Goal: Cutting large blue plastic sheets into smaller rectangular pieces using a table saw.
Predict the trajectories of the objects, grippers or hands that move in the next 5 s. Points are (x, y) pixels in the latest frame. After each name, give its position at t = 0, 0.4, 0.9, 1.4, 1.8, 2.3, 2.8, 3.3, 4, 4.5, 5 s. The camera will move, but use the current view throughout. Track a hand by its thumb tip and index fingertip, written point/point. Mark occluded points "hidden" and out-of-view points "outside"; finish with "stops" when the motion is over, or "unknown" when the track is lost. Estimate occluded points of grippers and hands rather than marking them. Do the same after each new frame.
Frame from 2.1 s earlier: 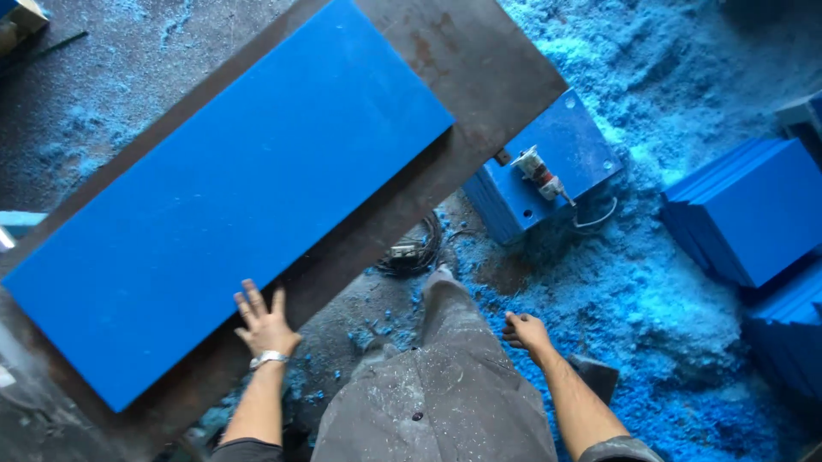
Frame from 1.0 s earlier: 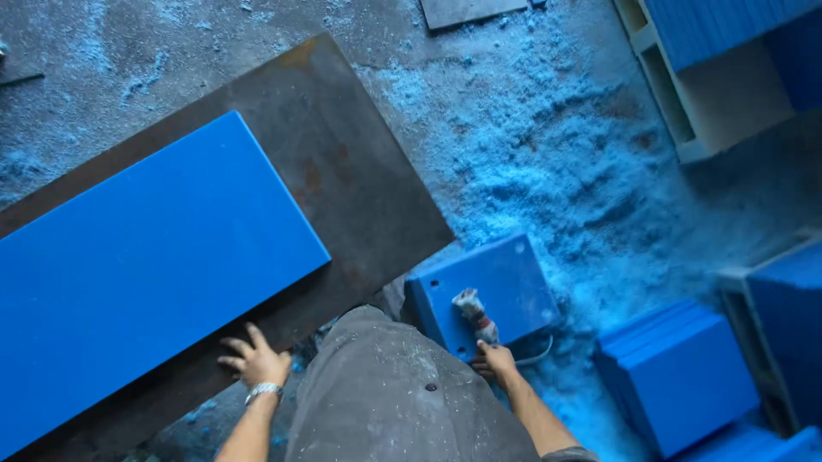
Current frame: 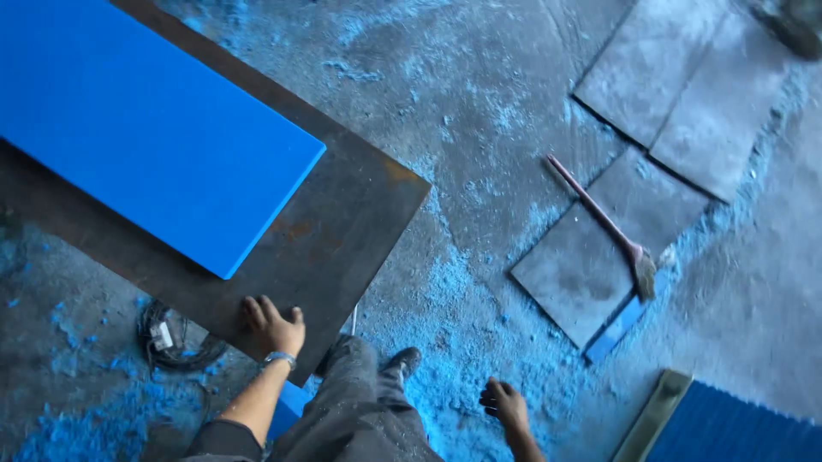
large blue plastic sheet: (116, 109) (116, 109) (116, 109) (116, 109) (116, 109) (116, 109) (116, 109) (116, 109) (224, 73) (203, 74) (97, 43)
left hand: (295, 304)/(262, 290) (358, 257)/(343, 250) (387, 113)/(380, 114) (325, 89)/(334, 93) (238, 50)/(250, 50) (200, 64)/(194, 65) (208, 55)/(208, 56) outside (321, 152)/(364, 158) (298, 146)/(323, 145) (171, 85)/(204, 92)
right hand: (491, 375)/(486, 384) (528, 288)/(525, 299) unknown

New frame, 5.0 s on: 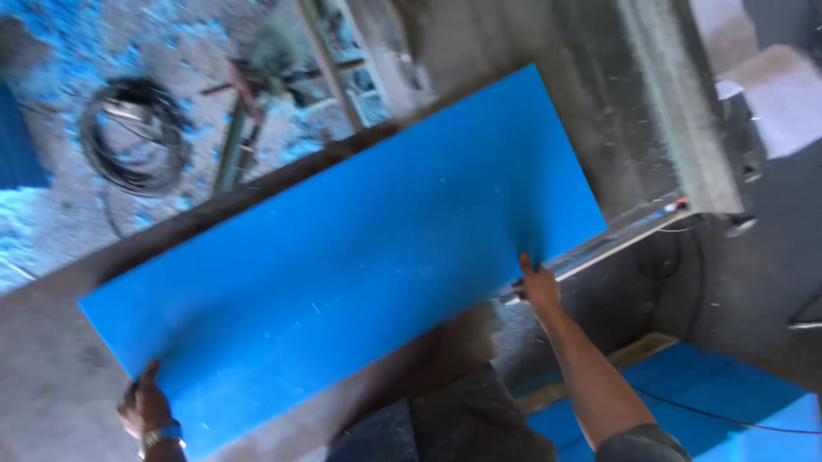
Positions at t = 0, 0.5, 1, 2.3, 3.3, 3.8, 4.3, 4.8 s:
large blue plastic sheet: (353, 263) (398, 238) (395, 240) (433, 210) (437, 208) (452, 190) (446, 204) (452, 197)
left hand: (150, 361)/(148, 377) (231, 333)/(177, 366) (230, 339)/(181, 372) (248, 288)/(214, 304) (246, 278)/(222, 290) (263, 278)/(221, 289) (387, 330)/(333, 290) (394, 340)/(348, 288)
right hand: (523, 259)/(519, 278) (616, 143)/(634, 147) (608, 77)/(601, 93) (649, 172)/(642, 186) (655, 171)/(645, 188) (611, 204)/(635, 196) (560, 252)/(564, 192) (562, 250)/(570, 193)

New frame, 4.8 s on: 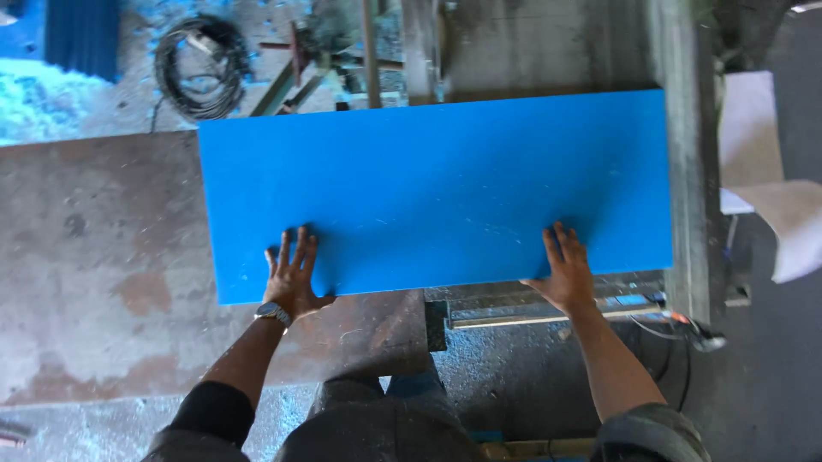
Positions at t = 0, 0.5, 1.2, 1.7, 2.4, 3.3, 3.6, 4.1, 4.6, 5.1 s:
large blue plastic sheet: (439, 196) (447, 193) (446, 192) (445, 191) (443, 192) (457, 188) stops

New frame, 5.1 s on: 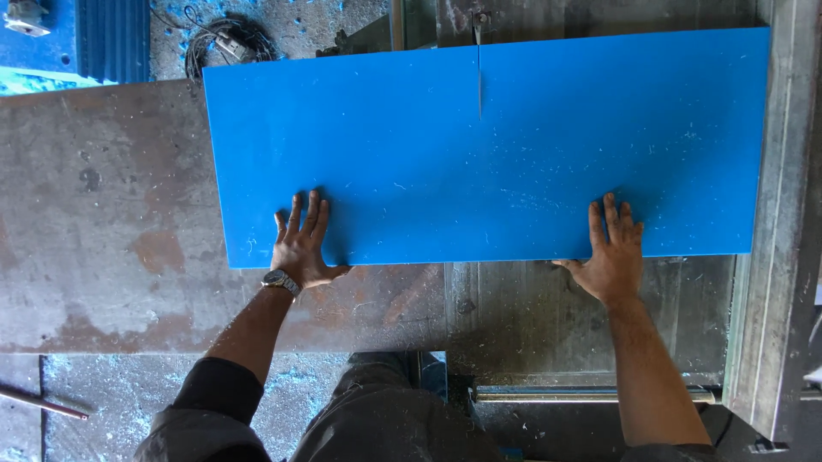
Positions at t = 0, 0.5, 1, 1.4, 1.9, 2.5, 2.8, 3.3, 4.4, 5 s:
cut blue plastic piece with corner mark: hidden hidden hidden hidden hidden hidden hidden hidden (306, 133) (289, 136)
cut blue plastic piece: hidden hidden hidden hidden hidden hidden hidden hidden (626, 5) outside
left hand: (347, 272)/(323, 201) (346, 272)/(323, 202) (346, 271)/(322, 201) (346, 272)/(322, 201) (348, 270)/(321, 199) (346, 271)/(322, 199) (348, 269)/(322, 198) (347, 270)/(320, 197) (307, 244)/(271, 173) (302, 246)/(266, 175)
right hand: (555, 259)/(595, 203) (555, 260)/(595, 203) (554, 259)/(595, 202) (554, 260)/(596, 201) (555, 259)/(597, 200) (556, 259)/(597, 198) (554, 260)/(598, 197) (555, 258)/(597, 197) (613, 93)/(627, 58) unknown

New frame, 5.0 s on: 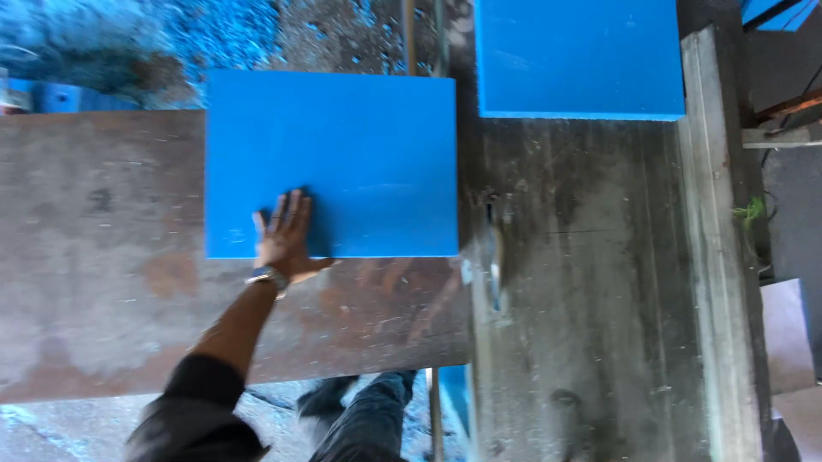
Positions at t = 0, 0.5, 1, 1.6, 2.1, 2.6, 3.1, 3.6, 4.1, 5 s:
cut blue plastic piece with corner mark: (331, 166) (331, 164) (349, 164) (279, 188) (241, 207) (459, 415) outside (576, 447) (578, 413) (610, 381)
left hand: (334, 268)/(305, 200) (325, 247)/(305, 191) (239, 76)/(220, 73) (127, 166)/(134, 179) (153, 132)/(173, 157) (388, 347)/(377, 332) (421, 408)/(395, 393) (466, 380)/(447, 375) (401, 358)/(394, 364) (261, 334)/(253, 334)

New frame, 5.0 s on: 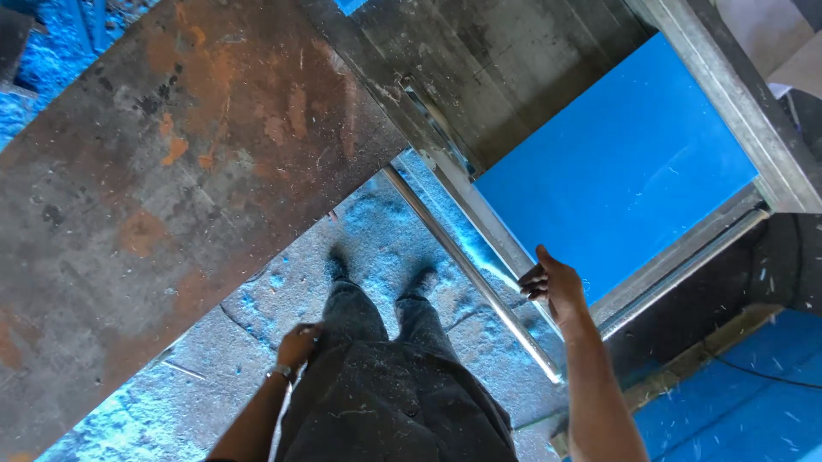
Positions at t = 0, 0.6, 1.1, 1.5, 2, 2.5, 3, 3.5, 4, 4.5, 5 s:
cut blue plastic piece: (349, 5) (349, 5) (349, 5) outside (254, 28) (33, 224) (20, 265) outside outside (27, 291) (27, 291)
left hand: (318, 325)/(315, 329) (243, 144)/(251, 142) outside outside (181, 124)/(190, 139) (28, 276)/(9, 282) (115, 267)/(61, 246) (36, 342)/outside (43, 337)/outside (290, 405)/(294, 388) (428, 394)/(420, 382)
right hand: (544, 249)/(530, 274) (299, 217)/(318, 188) (239, 152)/(256, 95) (231, 141)/(258, 95) (183, 140)/(198, 126) (179, 201)/(200, 186) (129, 216)/(152, 190) (62, 290)/(89, 265) (202, 325)/(216, 317) (425, 423)/(420, 426) (471, 448)/(463, 446)

